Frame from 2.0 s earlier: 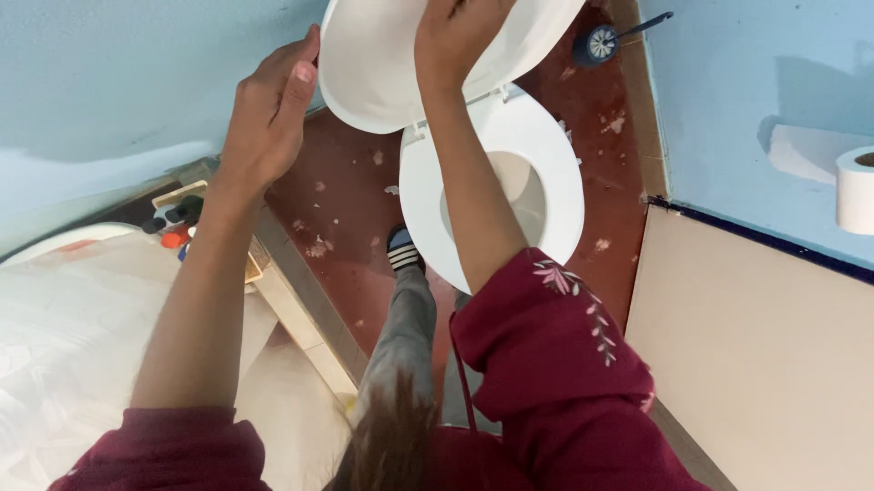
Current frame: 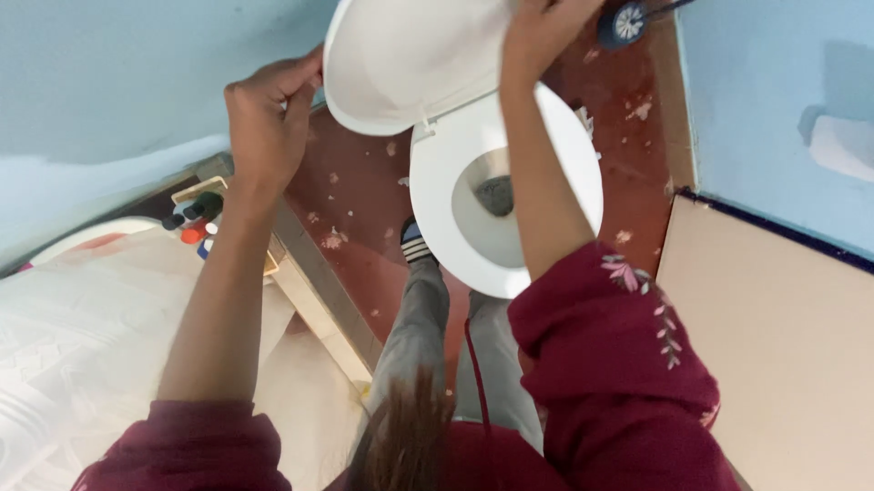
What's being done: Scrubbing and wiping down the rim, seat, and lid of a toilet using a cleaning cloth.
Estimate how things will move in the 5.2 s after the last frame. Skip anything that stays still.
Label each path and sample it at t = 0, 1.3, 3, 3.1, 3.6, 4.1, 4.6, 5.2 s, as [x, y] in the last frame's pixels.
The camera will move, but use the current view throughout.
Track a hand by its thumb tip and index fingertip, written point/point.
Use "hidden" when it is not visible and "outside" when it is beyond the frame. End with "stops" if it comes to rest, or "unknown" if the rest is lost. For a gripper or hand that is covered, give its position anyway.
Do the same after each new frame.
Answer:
beige cleaning cloth: hidden [467, 84] hidden [357, 57] [443, 107] [680, 239] [713, 222] [514, 181]
white toilet lid: [430, 48] [430, 52] [443, 45] [447, 43] [437, 55] [484, 71] [507, 197] [495, 186]
left hand: [308, 78]/[332, 49] [312, 59]/[312, 75] [318, 59]/[303, 88] [309, 53]/[302, 87] [323, 51]/[305, 74] [386, 151]/[383, 134] [480, 298]/[493, 288] [484, 317]/[477, 301]

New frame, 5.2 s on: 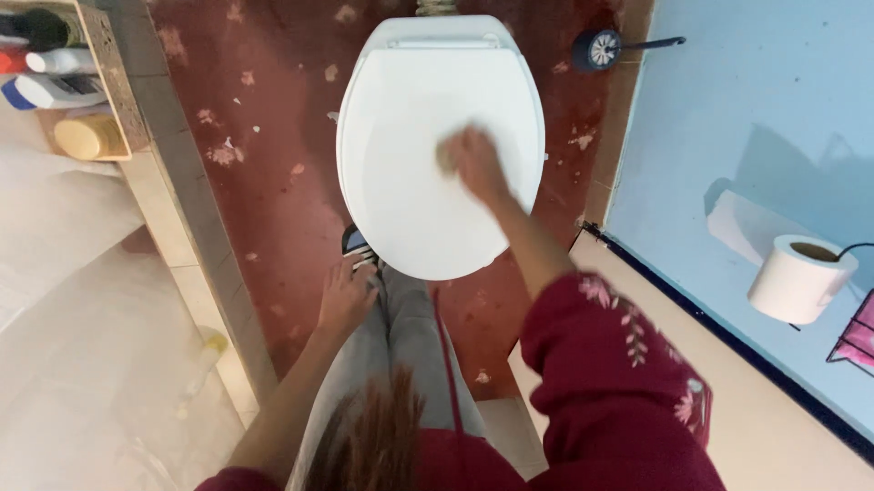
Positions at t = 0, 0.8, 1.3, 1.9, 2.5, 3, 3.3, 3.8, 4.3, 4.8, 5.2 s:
beige cleaning cloth: [452, 151] [442, 250] [437, 76] [441, 72] [489, 258] [420, 71] [433, 263] [493, 130] [375, 111] [533, 107] [366, 13]
left hand: [374, 289]/[371, 270] [394, 310]/[389, 301] [454, 288]/[433, 277] [482, 310]/[472, 301] [480, 334]/[471, 325] [502, 316]/[494, 307] [488, 305]/[478, 297] [492, 286]/[484, 279] [490, 289]/[485, 282] [489, 282]/[485, 274] [493, 275]/[488, 268]
right hand: [450, 147]/[448, 152] [447, 233]/[439, 241] [442, 84]/[433, 71] [458, 75]/[436, 55] [494, 258]/[489, 261] [426, 84]/[409, 75] [432, 252]/[446, 252] [498, 133]/[493, 144] [382, 111]/[370, 113] [535, 110]/[519, 101] outside/[374, 9]

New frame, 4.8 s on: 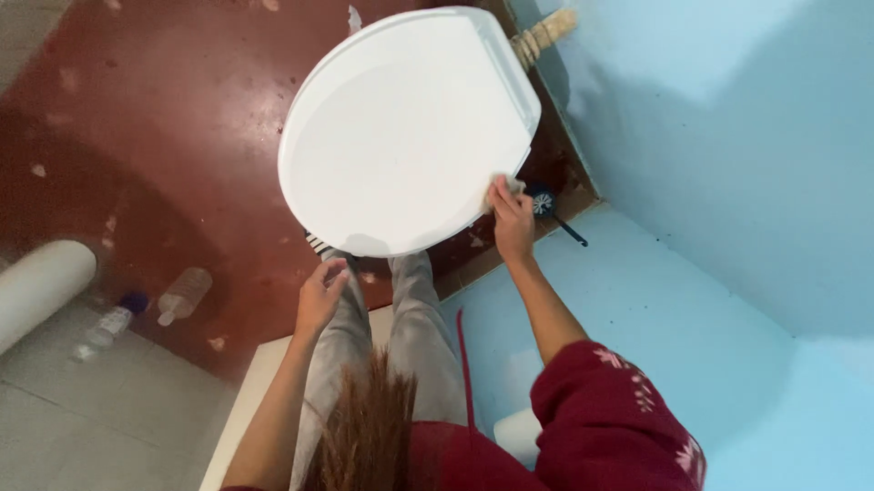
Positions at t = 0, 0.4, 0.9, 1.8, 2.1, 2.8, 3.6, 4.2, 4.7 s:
beige cleaning cloth: [498, 192] [487, 3] [495, 36] [557, 185] [574, 102] [571, 193] [563, 277] [640, 259] [710, 163]
white toilet lid: [406, 134] [406, 134] [406, 134] [406, 134] [406, 134] [409, 137] [403, 170] [604, 120] [604, 120]
left hand: [345, 272]/[346, 263] [352, 269]/[352, 261] [341, 266]/[354, 254] [335, 280]/[347, 268] [337, 286]/[342, 276] [336, 224]/[309, 218] [355, 274]/[348, 262] [577, 325]/[588, 288] [248, 405]/[249, 391]
right hand: [497, 195]/[496, 179] [506, 19]/[494, 10] [505, 46]/[502, 48] [561, 174]/[561, 167] [593, 100]/[593, 92] [580, 195]/[576, 189] [574, 282]/[570, 279] [660, 260]/[661, 257] [728, 158]/[730, 155]

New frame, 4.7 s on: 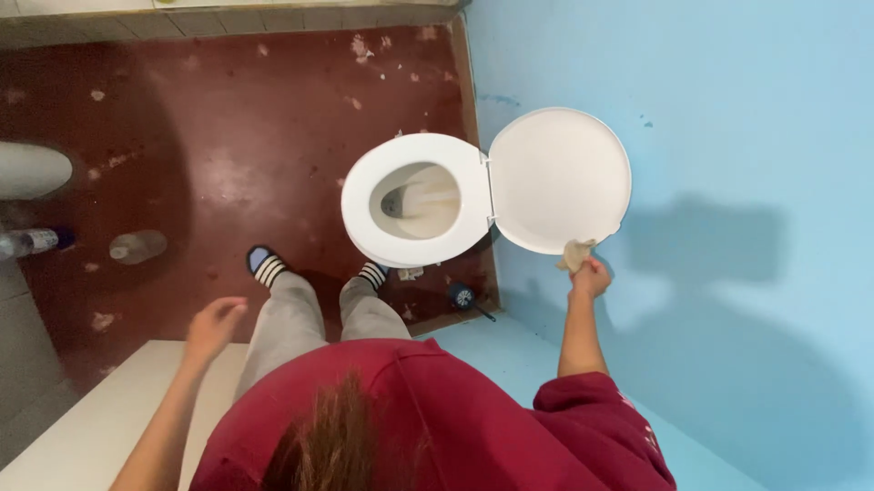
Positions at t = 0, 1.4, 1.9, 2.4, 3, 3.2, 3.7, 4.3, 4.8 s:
beige cleaning cloth: [576, 255] outside outside outside outside outside outside outside outside
left hand: [248, 306]/[246, 300] outside outside outside outside outside outside outside outside
right hand: [583, 256]/[584, 255] outside outside outside outside outside outside outside outside

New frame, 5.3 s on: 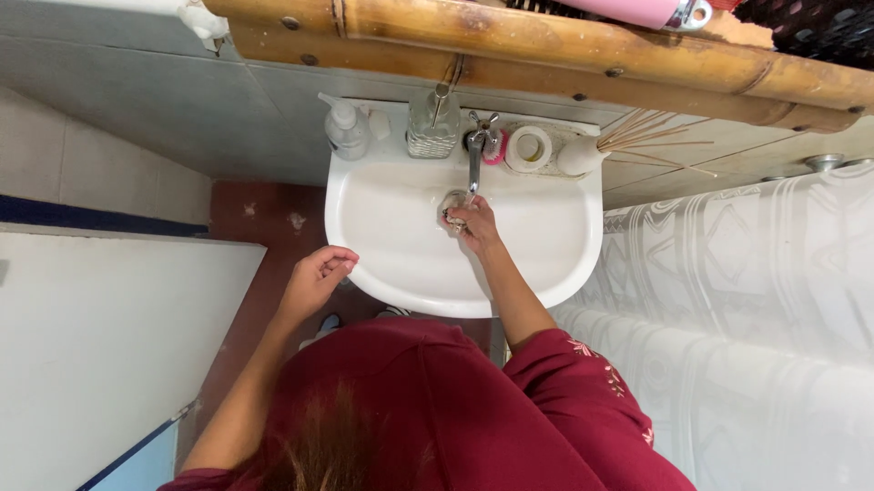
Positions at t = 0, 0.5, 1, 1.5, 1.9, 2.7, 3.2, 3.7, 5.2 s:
beige cleaning cloth: [457, 211] [458, 206] [460, 210] [480, 229] [497, 245] [473, 447] outside outside outside
left hand: [351, 264]/[357, 257] [347, 269]/[352, 262] [347, 269]/[352, 263] [356, 270]/[362, 262] [419, 272]/[425, 260] [454, 452]/[480, 424] outside outside outside
right hand: [448, 209]/[463, 198] [468, 185]/[462, 187] [452, 192]/[459, 183] [488, 208]/[493, 231] [507, 222]/[491, 230] [482, 459]/[484, 454] outside outside outside

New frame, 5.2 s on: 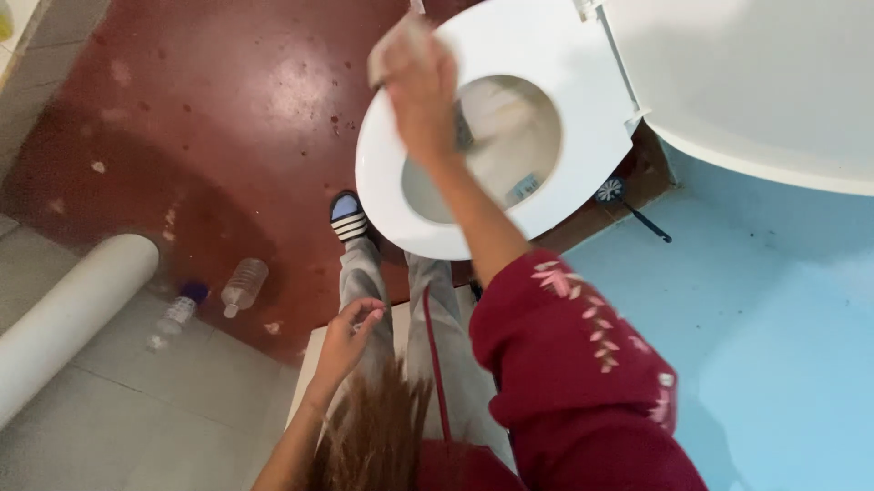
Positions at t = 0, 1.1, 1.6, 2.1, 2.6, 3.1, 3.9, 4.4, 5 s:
beige cleaning cloth: [399, 49] [557, 187] [370, 172] [488, 150] [786, 93] [760, 62] [730, 28] outside hidden
left hand: [379, 312]/[383, 309] [372, 333]/[375, 324] [334, 344]/[339, 335] [326, 346]/[330, 340] [365, 320]/[369, 315] [400, 316]/[400, 307] [399, 322]/[401, 316] [390, 320]/[391, 313] [375, 316]/[376, 308]
right hand: [397, 92]/[418, 60] [531, 201]/[545, 173] [368, 201]/[358, 174] [492, 70]/[505, 48] [817, 159]/[813, 109] outside [740, 85]/[740, 33] outside outside

